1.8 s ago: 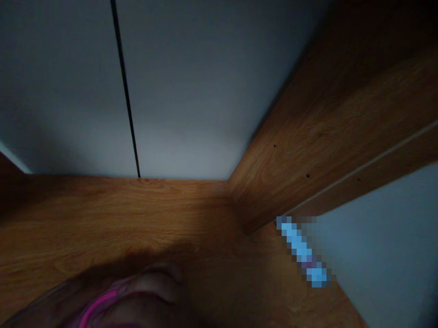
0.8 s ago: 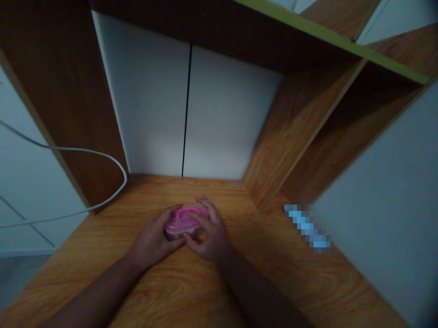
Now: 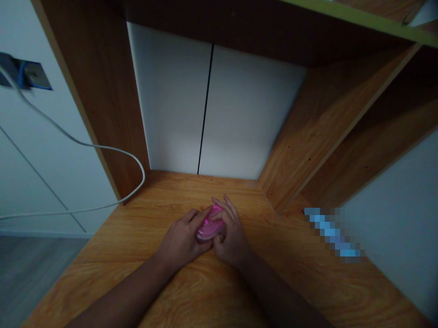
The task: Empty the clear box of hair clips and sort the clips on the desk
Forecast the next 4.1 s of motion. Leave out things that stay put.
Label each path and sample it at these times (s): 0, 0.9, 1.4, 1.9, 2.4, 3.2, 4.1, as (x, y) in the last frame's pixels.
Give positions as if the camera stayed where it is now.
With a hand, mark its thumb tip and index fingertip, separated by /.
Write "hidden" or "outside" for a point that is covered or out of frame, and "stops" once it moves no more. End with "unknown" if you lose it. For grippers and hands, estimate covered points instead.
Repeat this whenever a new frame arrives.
clear plastic box with hinged lid: (211, 225) (212, 221) (214, 221) (209, 218) (211, 220) (210, 217) (213, 213)
pink oval tray: (210, 227) (211, 224) (215, 223) (210, 216) (213, 210) (174, 201) (166, 203)
bunch of tiny hair elastics: hidden hidden (212, 220) (206, 214) (209, 208) (170, 197) (173, 197)
left hand: (212, 239)/(212, 209) (208, 240)/(201, 201) (208, 238)/(192, 194) (202, 231)/(193, 195) (206, 233)/(194, 194) (156, 191)/(170, 191) (159, 189)/(164, 185)
right hand: (222, 240)/(210, 222) (223, 221)/(219, 205) (235, 211)/(229, 197) (219, 229)/(221, 203) (223, 221)/(226, 202) (217, 229)/(217, 210) (218, 224)/(218, 211)

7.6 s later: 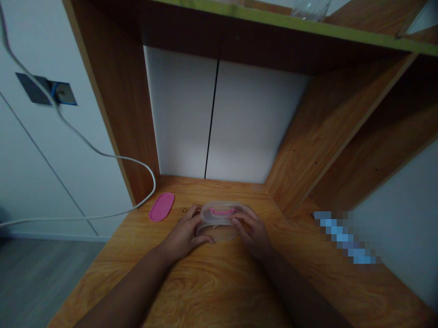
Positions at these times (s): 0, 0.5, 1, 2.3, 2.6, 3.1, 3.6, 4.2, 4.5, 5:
clear plastic box with hinged lid: (219, 221) (221, 222) (222, 222) (214, 209) (214, 207) (212, 206) (213, 207) (215, 202) stops
black snap hair clip: hidden hidden (214, 236) (219, 259) stops
left hand: (214, 240)/(216, 213) (211, 240)/(216, 220) (203, 234)/(215, 222) (205, 221)/(202, 205) (202, 219)/(200, 204) (202, 219)/(197, 203) (202, 219)/(197, 203) (202, 220)/(204, 207) stops
right hand: (235, 221)/(229, 220) (234, 225)/(231, 227) (236, 227)/(233, 229) (228, 229)/(224, 211) (229, 228)/(223, 211) (230, 227)/(224, 208) (231, 226)/(225, 208) (233, 222)/(228, 207) (263, 216)/(258, 208) (362, 244)/(354, 232)

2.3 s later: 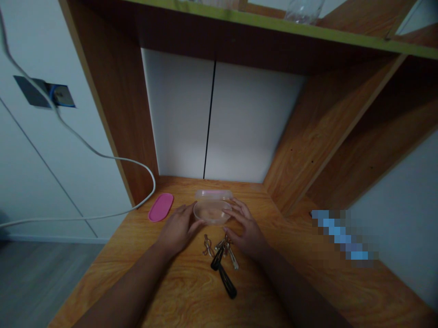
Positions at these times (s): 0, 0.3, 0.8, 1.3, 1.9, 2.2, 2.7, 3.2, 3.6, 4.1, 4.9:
left hand: (204, 220)/(200, 204) (201, 218)/(199, 204) (201, 219)/(196, 203) (201, 219)/(196, 203) (201, 219)/(203, 206) (201, 220)/(202, 207) (201, 220)/(203, 208) (199, 219)/(200, 206) (197, 216)/(197, 205) (194, 215)/(195, 200) (200, 217)/(204, 203)
right hand: (226, 228)/(223, 211) (227, 227)/(222, 211) (229, 226)/(223, 208) (229, 225)/(223, 208) (232, 221)/(226, 206) (262, 215)/(256, 207) (359, 241)/(351, 229) (348, 235)/(338, 223) (270, 231)/(263, 229) (234, 217)/(229, 208) (231, 219)/(234, 196)

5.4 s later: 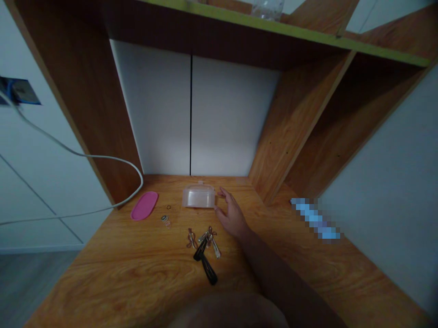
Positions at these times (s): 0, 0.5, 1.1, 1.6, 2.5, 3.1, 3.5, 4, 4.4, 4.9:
clear plastic box with hinged lid: (199, 196) (199, 196) (199, 196) (199, 196) (192, 206) (191, 204) (190, 205) (190, 205) (191, 205) (197, 211)
black snap hair clip: (209, 270) (209, 270) (209, 270) (209, 270) (209, 270) (209, 270) (194, 278) (199, 260) (198, 243) (206, 208)
black snap hair clip: (201, 249) (201, 249) (201, 249) (201, 249) (201, 249) (201, 249) (204, 250) (208, 234) (211, 221) (214, 206)
right hand: (218, 207)/(220, 188) (219, 206)/(219, 190) (217, 208)/(213, 206) (215, 210)/(214, 191) (209, 221)/(200, 209) (198, 271)/(193, 248) (191, 271)/(194, 257) (194, 248)/(197, 241) (198, 228)/(195, 225) (218, 203)/(217, 202)

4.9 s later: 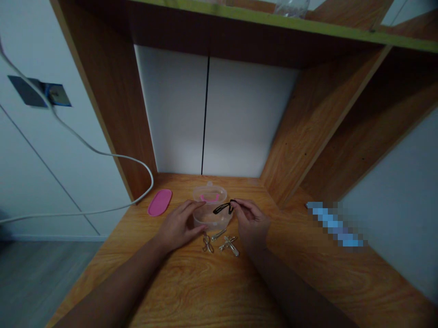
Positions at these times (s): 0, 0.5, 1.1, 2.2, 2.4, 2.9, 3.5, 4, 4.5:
clear plastic box with hinged lid: (211, 210) (207, 207) (205, 205) (206, 204) (206, 204) (206, 204) (206, 204) (212, 203) (217, 215)
black snap hair clip: (222, 208) (205, 207) (205, 207) (205, 207) (205, 207) (205, 207) (205, 207) (207, 206) (218, 228)
black snap hair clip: (229, 207) (205, 214) hidden hidden hidden hidden hidden (208, 212) (209, 218)
silver hair clip: (218, 235) (218, 235) (216, 236) (219, 235) (220, 235) (212, 235) (213, 246) (217, 255) (217, 255)
gold twisted hair clip: (227, 242) (227, 242) (227, 242) (233, 237) (232, 234) (230, 222) (229, 232) stops
left hand: (205, 225)/(206, 204) (200, 219)/(199, 199) (198, 217)/(199, 201) (217, 242)/(213, 243) (215, 239)/(211, 242) (208, 236)/(209, 233) (204, 224)/(204, 217) (198, 212)/(199, 199) (201, 226)/(205, 201)
right hand: (234, 204)/(233, 202) (222, 219)/(222, 219) (217, 235)/(216, 235) (222, 247)/(225, 243) (224, 240)/(226, 237) (227, 225)/(222, 221) (226, 222)/(225, 215) (225, 208)/(224, 202) (228, 217)/(228, 215)

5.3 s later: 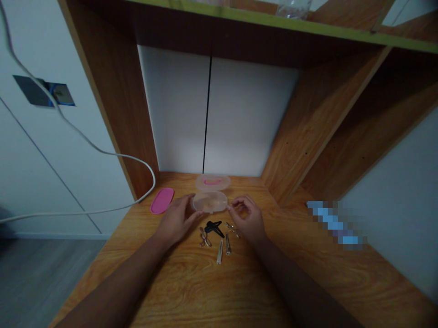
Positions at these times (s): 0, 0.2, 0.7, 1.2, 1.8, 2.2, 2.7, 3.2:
black snap hair clip: (215, 228) (212, 226) (211, 226) (211, 215) (201, 205) (206, 203) (211, 204) (217, 214)
black snap hair clip: (213, 226) (214, 225) (214, 221) (214, 216) (222, 204) (225, 200) (221, 200) (222, 197)
left hand: (201, 211)/(197, 198) (198, 207)/(194, 202) (195, 205)/(192, 205) (211, 222)/(210, 215) (205, 212)/(200, 221) (210, 212)/(212, 217) (211, 212)/(212, 219) (212, 220)/(212, 213)
right hand: (228, 207)/(230, 205) (214, 231)/(214, 220) (214, 226)/(213, 227) (214, 216)/(212, 217) (224, 207)/(222, 208) (225, 204)/(224, 204) (226, 205)/(228, 205) (226, 206)/(226, 200)

